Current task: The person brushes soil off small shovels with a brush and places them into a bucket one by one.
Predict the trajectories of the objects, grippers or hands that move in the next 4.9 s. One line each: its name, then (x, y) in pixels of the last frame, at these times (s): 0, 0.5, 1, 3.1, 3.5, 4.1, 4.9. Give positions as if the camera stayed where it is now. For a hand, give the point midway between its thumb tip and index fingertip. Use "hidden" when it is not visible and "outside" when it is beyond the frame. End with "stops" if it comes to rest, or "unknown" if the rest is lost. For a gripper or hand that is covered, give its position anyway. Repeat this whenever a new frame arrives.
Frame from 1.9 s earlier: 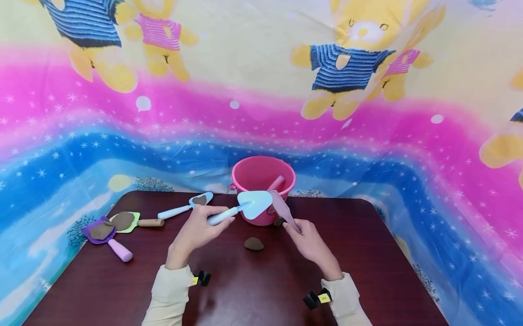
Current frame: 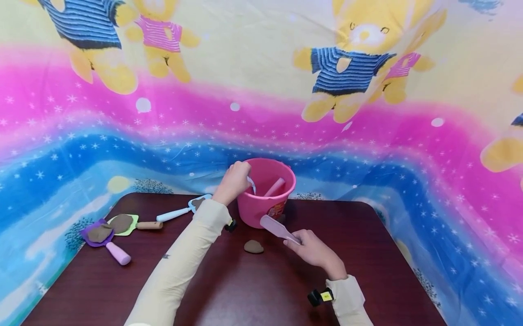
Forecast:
purple shovel with pink handle: (105, 241) (105, 241) (105, 241) (101, 240) (101, 238) (102, 235) (206, 226)
brown lump of soil: (99, 234) (99, 234) (99, 234) (102, 233) (104, 230) (108, 225) (215, 219)
left hand: (252, 182) (252, 183) (263, 186) (108, 264) unknown

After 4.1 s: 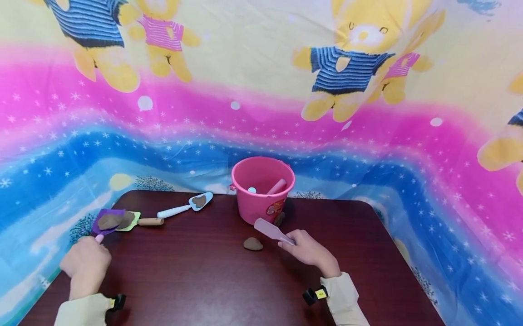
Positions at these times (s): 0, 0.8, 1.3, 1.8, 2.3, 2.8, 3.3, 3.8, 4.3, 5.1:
purple shovel with pink handle: (104, 230) (206, 222) (239, 233) (246, 230) (243, 230) (243, 229) (245, 230) (243, 230) (241, 229) (239, 229)
pink cleaning brush: (273, 231) (271, 225) (260, 226) (256, 225) (254, 225) (254, 230) stops
brown lump of soil: (110, 221) (214, 215) (249, 232) (254, 229) (258, 226) (262, 223) (264, 222) (265, 221) hidden hidden
left hand: (96, 252) (193, 239) (228, 243) (237, 238) (235, 239) (237, 237) (235, 239) (233, 237) stops
right hand: (284, 250) (284, 247) (271, 249) (264, 248) (263, 249) (262, 251) (267, 250) stops

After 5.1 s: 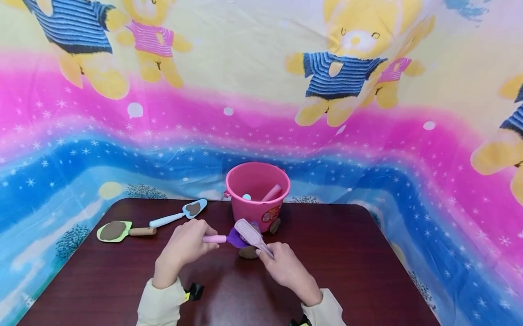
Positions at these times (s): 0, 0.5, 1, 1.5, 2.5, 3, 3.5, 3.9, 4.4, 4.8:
purple shovel with pink handle: (233, 238) (231, 238) (226, 238) (220, 234) (242, 236) (240, 233) (237, 230) (234, 227) (238, 229) (243, 232)
pink cleaning brush: (253, 236) (253, 237) (258, 234) (269, 228) (253, 233) (256, 232) (269, 224) (276, 221) (272, 222) (259, 228)
left hand: (223, 245) (220, 245) (214, 243) (208, 242) (234, 244) (231, 239) (224, 236) (220, 234) (226, 235) (234, 239)
right hand: (263, 259) (263, 259) (268, 256) (277, 249) (263, 257) (264, 255) (279, 247) (285, 245) (282, 246) (270, 252)

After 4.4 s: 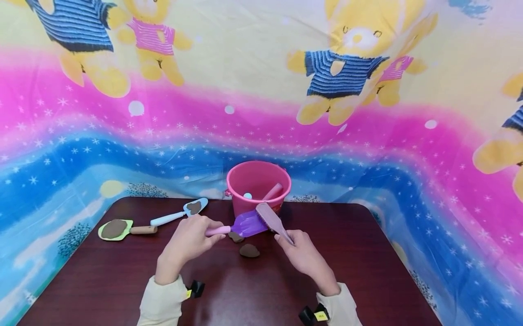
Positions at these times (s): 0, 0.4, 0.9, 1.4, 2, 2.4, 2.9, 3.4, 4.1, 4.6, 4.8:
pink cleaning brush: (273, 221) (260, 226) (256, 231) (259, 230) (266, 226) (274, 221) (279, 217) (262, 225) (254, 231) (258, 228) (264, 226)
left hand: (227, 234) (235, 237) (238, 237) (235, 236) (231, 233) (229, 232) (226, 231) (233, 234) (234, 235) (231, 233) (229, 233)
right hand: (283, 244) (271, 251) (265, 256) (269, 253) (275, 249) (285, 244) (287, 241) (272, 249) (265, 255) (268, 252) (274, 249)

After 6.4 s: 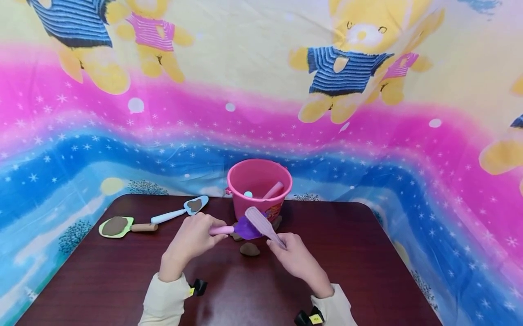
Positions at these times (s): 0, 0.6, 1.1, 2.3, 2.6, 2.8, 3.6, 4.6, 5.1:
pink cleaning brush: (263, 225) (255, 231) (259, 230) (278, 219) (270, 222) (265, 225) (266, 226) (278, 220) (280, 218)
right hand: (274, 249) (265, 256) (270, 252) (286, 243) (281, 246) (276, 248) (276, 249) (288, 243) (290, 241)

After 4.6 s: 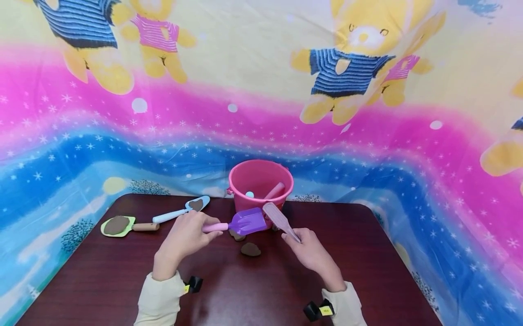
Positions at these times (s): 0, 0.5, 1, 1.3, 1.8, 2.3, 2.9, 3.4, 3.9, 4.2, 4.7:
purple shovel with pink handle: (237, 225) (241, 226) (246, 226) (248, 224) (252, 224) (253, 225) (252, 222) (248, 219) (244, 217) stops
pink cleaning brush: (279, 220) (281, 218) (283, 215) (282, 215) (279, 216) (271, 220) (260, 225) (265, 221) (272, 217) (276, 214) (281, 211)
left hand: (224, 232) (228, 238) (230, 241) (237, 239) (241, 237) (245, 238) (243, 234) (240, 233) (235, 231) (232, 229) (230, 227)
right hand: (289, 243) (291, 241) (293, 239) (291, 239) (287, 240) (281, 243) (271, 249) (276, 246) (280, 242) (283, 240) (290, 236)

